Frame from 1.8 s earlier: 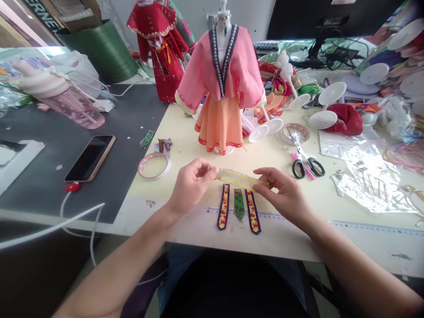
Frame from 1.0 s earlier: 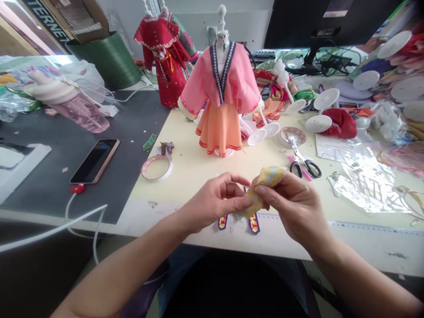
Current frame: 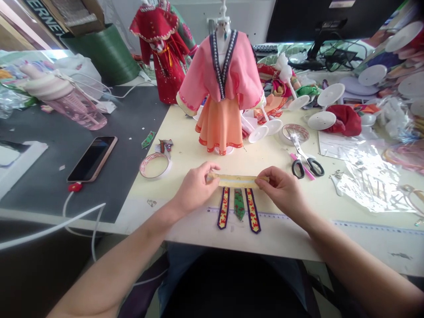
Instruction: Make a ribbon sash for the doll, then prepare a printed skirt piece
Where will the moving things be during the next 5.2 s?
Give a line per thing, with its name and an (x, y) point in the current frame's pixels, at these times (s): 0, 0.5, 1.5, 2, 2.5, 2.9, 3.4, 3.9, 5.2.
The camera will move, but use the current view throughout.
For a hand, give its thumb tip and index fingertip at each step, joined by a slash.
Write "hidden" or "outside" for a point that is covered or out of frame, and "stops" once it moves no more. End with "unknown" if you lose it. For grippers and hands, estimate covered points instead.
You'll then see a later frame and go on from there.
left hand: (218, 178)/(220, 170) (216, 181)/(220, 171) (215, 181)/(221, 172) (216, 182)/(222, 172) (215, 182)/(221, 170) (215, 182)/(221, 170) (214, 183)/(217, 165) (236, 208)/(243, 190) (233, 215)/(240, 188)
right hand: (256, 180)/(259, 183) (256, 181)/(257, 179) (256, 182)/(256, 179) (256, 183)/(255, 178) (257, 184)/(255, 177) (257, 183)/(255, 176) (263, 185)/(261, 174) (251, 210)/(238, 194) (256, 212)/(243, 195)

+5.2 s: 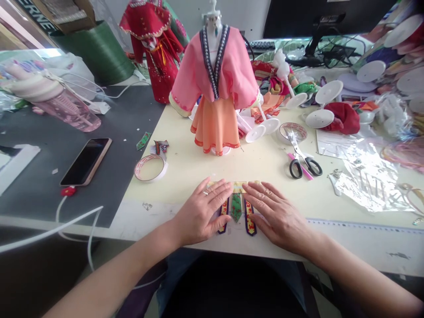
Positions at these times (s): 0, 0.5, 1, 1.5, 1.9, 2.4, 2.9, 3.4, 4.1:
left hand: (230, 217)/(237, 189) (234, 224)/(237, 193) (239, 229)/(241, 198) (246, 231)/(246, 196) (248, 231)/(248, 195) (255, 236)/(255, 197) (254, 232)/(255, 196) (229, 210)/(237, 182) (238, 222)/(246, 192)
right hand: (253, 214)/(240, 196) (254, 212)/(246, 191) (266, 203)/(260, 189) (259, 207)/(251, 192) (265, 205)/(256, 193) (262, 205)/(253, 192) (258, 208)/(250, 192) (266, 205)/(258, 193) (254, 211)/(249, 192)

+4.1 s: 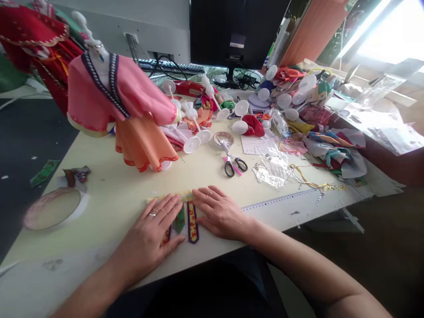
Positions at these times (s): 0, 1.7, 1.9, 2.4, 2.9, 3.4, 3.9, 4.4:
gold sequin trim: (329, 187) (332, 188) (334, 188) (339, 183) (345, 176) (280, 184) (272, 185) (255, 178)
thin yellow cord: (309, 183) (309, 183) (309, 183) (308, 180) (307, 175) (288, 182) (272, 189) (266, 189)
left hand: (184, 237)/(187, 203) (173, 222)/(175, 199) (168, 221)/(170, 199) (170, 223)/(174, 201) (187, 227)/(192, 208) (283, 200)/(280, 174) (274, 185)/(276, 192) (253, 182)/(249, 177)
right hand: (197, 219)/(191, 202) (343, 187)/(348, 189) (347, 187)/(351, 189) unknown

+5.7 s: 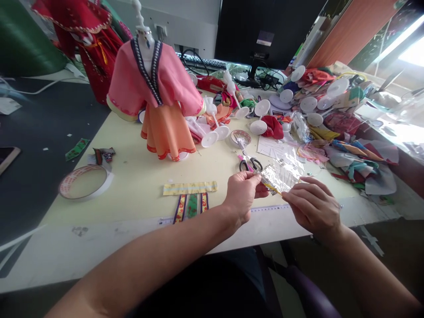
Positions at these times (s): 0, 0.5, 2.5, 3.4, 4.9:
gold sequin trim: (269, 186) (268, 188) (203, 186) (185, 218) (187, 172)
thin yellow cord: (278, 193) (275, 190) (308, 183) stops
left hand: (262, 175)/(264, 177) (256, 175)/(265, 180) (208, 194)/(207, 169) (186, 208)/(197, 181) (174, 169)/(175, 167)
right hand: (286, 197)/(283, 199) (281, 193)/(280, 195) (318, 160)/(317, 155) (193, 201)/(190, 203) (205, 172)/(202, 175)

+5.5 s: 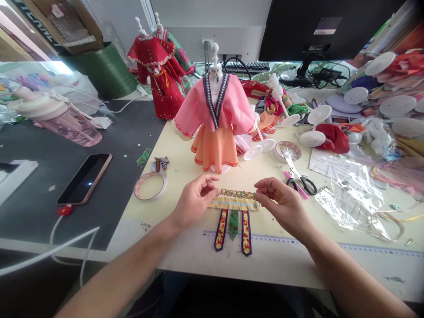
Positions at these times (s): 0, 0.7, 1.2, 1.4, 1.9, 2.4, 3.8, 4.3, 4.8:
gold sequin trim: (237, 193) (235, 203) stops
left hand: (221, 190)/(220, 183) (219, 197)/(226, 189) (220, 198)/(226, 189) (220, 198)/(226, 189) (220, 197)/(227, 189) (220, 197)/(227, 189) (220, 198)/(226, 189) (218, 199)/(223, 188) (217, 198)/(222, 188)
right hand: (255, 194)/(255, 190) (254, 200)/(251, 198) stops

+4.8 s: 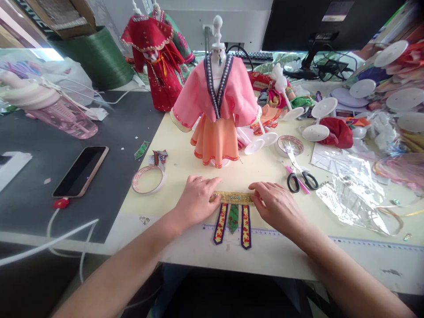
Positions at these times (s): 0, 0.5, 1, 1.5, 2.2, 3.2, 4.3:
pale yellow ribbon band: (234, 199) (234, 199) (234, 199) (234, 199) (231, 203) (227, 205) (211, 136)
gold sequin trim: (234, 197) (234, 197) (234, 197) (234, 197) (231, 202) (227, 204) (212, 134)
navy-edged floral ribbon strip: (221, 223) (221, 223) (221, 223) (221, 223) (221, 223) (211, 222) (197, 151)
navy-edged floral ribbon strip: (245, 226) (245, 226) (245, 226) (245, 226) (245, 226) (235, 229) (225, 159)
green pointed ribbon strip: (233, 218) (233, 218) (233, 218) (233, 218) (233, 218) (224, 217) (212, 147)
left hand: (217, 192)/(222, 182) (235, 219)/(239, 202) (226, 207)/(231, 200) (218, 196)/(220, 191) (220, 200)/(224, 199) (215, 202)/(227, 197) (190, 132)/(188, 131)
right hand: (256, 194)/(250, 190) (248, 208)/(239, 210) (247, 207)/(241, 206) (248, 199)/(244, 193) (240, 201)/(231, 195) (244, 203)/(240, 206) (243, 139)/(239, 138)

